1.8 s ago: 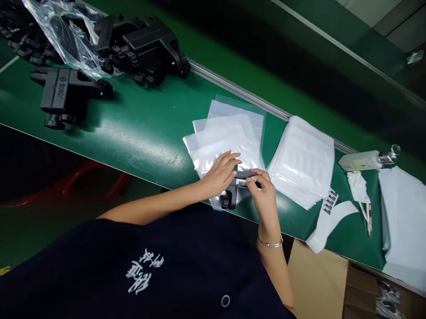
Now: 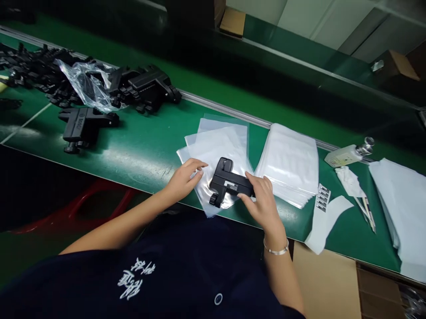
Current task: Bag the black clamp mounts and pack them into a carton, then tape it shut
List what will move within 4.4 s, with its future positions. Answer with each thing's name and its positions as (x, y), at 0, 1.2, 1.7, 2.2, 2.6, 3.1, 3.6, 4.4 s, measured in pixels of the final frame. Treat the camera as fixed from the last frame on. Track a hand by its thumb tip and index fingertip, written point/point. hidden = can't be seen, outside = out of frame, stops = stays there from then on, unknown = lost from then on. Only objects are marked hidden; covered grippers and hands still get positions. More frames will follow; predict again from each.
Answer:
black clamp mount: (228, 183) (285, 206) (287, 219) (260, 221) (244, 186) (247, 180) (278, 235) outside
clear plastic bag: (213, 168) (210, 170) (215, 173) (215, 168) (230, 175) (253, 188) (282, 234) outside
left hand: (201, 173)/(209, 169) (200, 192)/(206, 193) (209, 174)/(209, 180) (220, 187)/(221, 189) (221, 189)/(228, 184) (276, 249)/(291, 252) (259, 220)/(272, 212) unknown
right hand: (241, 193)/(245, 173) (301, 213)/(310, 202) (301, 221)/(304, 198) (270, 211)/(271, 188) (253, 199)/(261, 193) (250, 192)/(259, 183) (270, 230)/(258, 221) outside

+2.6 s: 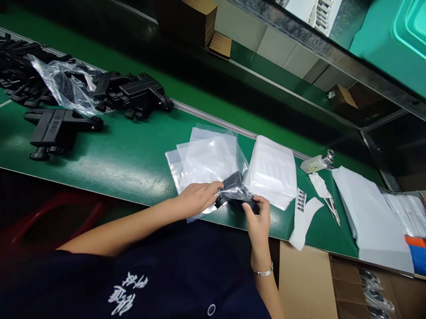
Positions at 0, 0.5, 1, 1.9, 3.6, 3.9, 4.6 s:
black clamp mount: (237, 191) (239, 185) (264, 231) outside hidden hidden hidden
clear plastic bag: (223, 182) (244, 193) (270, 233) (355, 318) hidden hidden hidden
left hand: (216, 195)/(222, 190) (269, 246)/(281, 247) (252, 222)/(262, 214) unknown
right hand: (245, 203)/(252, 198) (242, 197)/(250, 188) (262, 230)/(253, 222) outside unknown

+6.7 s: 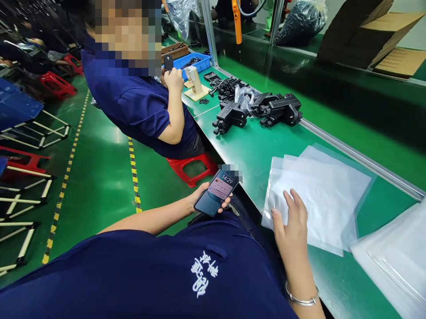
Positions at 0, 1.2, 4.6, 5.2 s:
left hand: (208, 183)/(231, 195) (214, 183)/(239, 190) unknown
right hand: (274, 209)/(282, 191) (305, 228)/(308, 213) (293, 231)/(289, 216) (294, 230)/(289, 217)

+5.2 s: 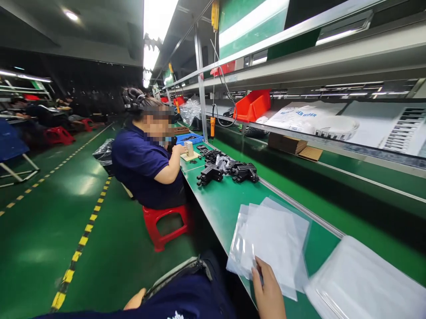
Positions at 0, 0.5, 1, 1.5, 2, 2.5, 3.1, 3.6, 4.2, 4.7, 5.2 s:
black clamp mount: (210, 174) (210, 174) (219, 171) (260, 240) (270, 256) (284, 272) (263, 251) (258, 254) (279, 256) (278, 250) (267, 229)
right hand: (254, 267)/(253, 259) (256, 266)/(255, 261) (265, 254)/(264, 247) (263, 262)/(272, 236) (303, 277)/(292, 277) (314, 304)/(321, 290) (288, 286)/(288, 263) (292, 262)/(279, 261) (312, 279)/(304, 283) (306, 275)/(302, 276) (256, 259)/(256, 243)

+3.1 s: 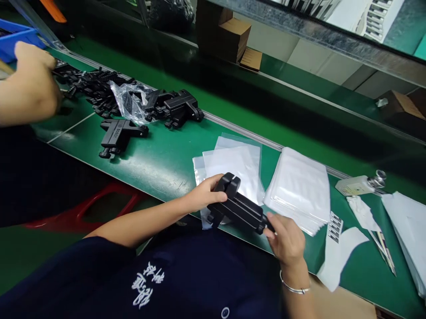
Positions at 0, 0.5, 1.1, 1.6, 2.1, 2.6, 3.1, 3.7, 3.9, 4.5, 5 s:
black clamp mount: (236, 206) (230, 205) (249, 196) (246, 192) (230, 173) (255, 201) (255, 211) (238, 198) (236, 198) (235, 198) (241, 188)
white label backing strip: (337, 251) (337, 251) (337, 251) (337, 251) (337, 251) (337, 251) (337, 251) (337, 251) (337, 251) (337, 251) (325, 244)
left hand: (230, 197)/(234, 183) (224, 217)/(228, 192) (240, 183)/(239, 178) (240, 184)/(237, 178) (213, 156)/(221, 164) (246, 201)/(252, 171) (259, 188)/(262, 180) (229, 178)/(236, 191) (225, 177)/(235, 192) (237, 178)/(241, 186) (274, 203)/(272, 194)
right hand: (265, 226)/(265, 212) (262, 200)/(249, 199) (277, 204)/(270, 206) (272, 201)/(266, 199) (232, 216)/(228, 203) (272, 199)/(261, 188) (271, 210)/(260, 197) (267, 204)/(262, 200) (262, 200)/(258, 197) (268, 219)/(277, 200) (336, 242)/(339, 238)

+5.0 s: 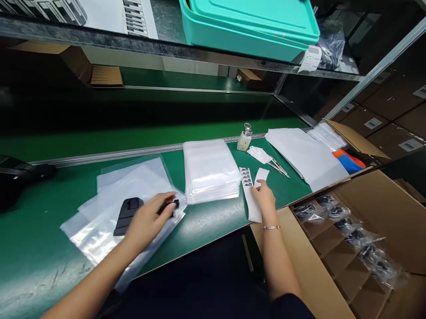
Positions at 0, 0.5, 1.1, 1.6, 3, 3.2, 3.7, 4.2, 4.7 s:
black clamp mount: (140, 215) (145, 218) (145, 218) (140, 221) (137, 233) (137, 234) (131, 235) (142, 229) (140, 230)
white label backing strip: (253, 193) (253, 195) (259, 193) (263, 180) stops
small label sticker: hidden hidden (265, 190) (215, 202) (149, 224) (149, 224) (149, 225) (155, 224) (151, 227)
left hand: (175, 204)/(176, 196) (249, 194)/(247, 180) (257, 182)/(256, 180) (137, 208)/(147, 200) (139, 221)/(149, 209) (138, 221)/(149, 209) (133, 223)/(143, 209) (136, 243)/(150, 235) (108, 229)/(123, 212)
right hand: (254, 188)/(257, 182) (253, 190)/(255, 181) (269, 194)/(267, 194) (218, 199)/(218, 205) (149, 218)/(158, 222) (149, 218)/(157, 223) (149, 218)/(157, 223) (167, 222)/(164, 205) (165, 226)/(158, 208)

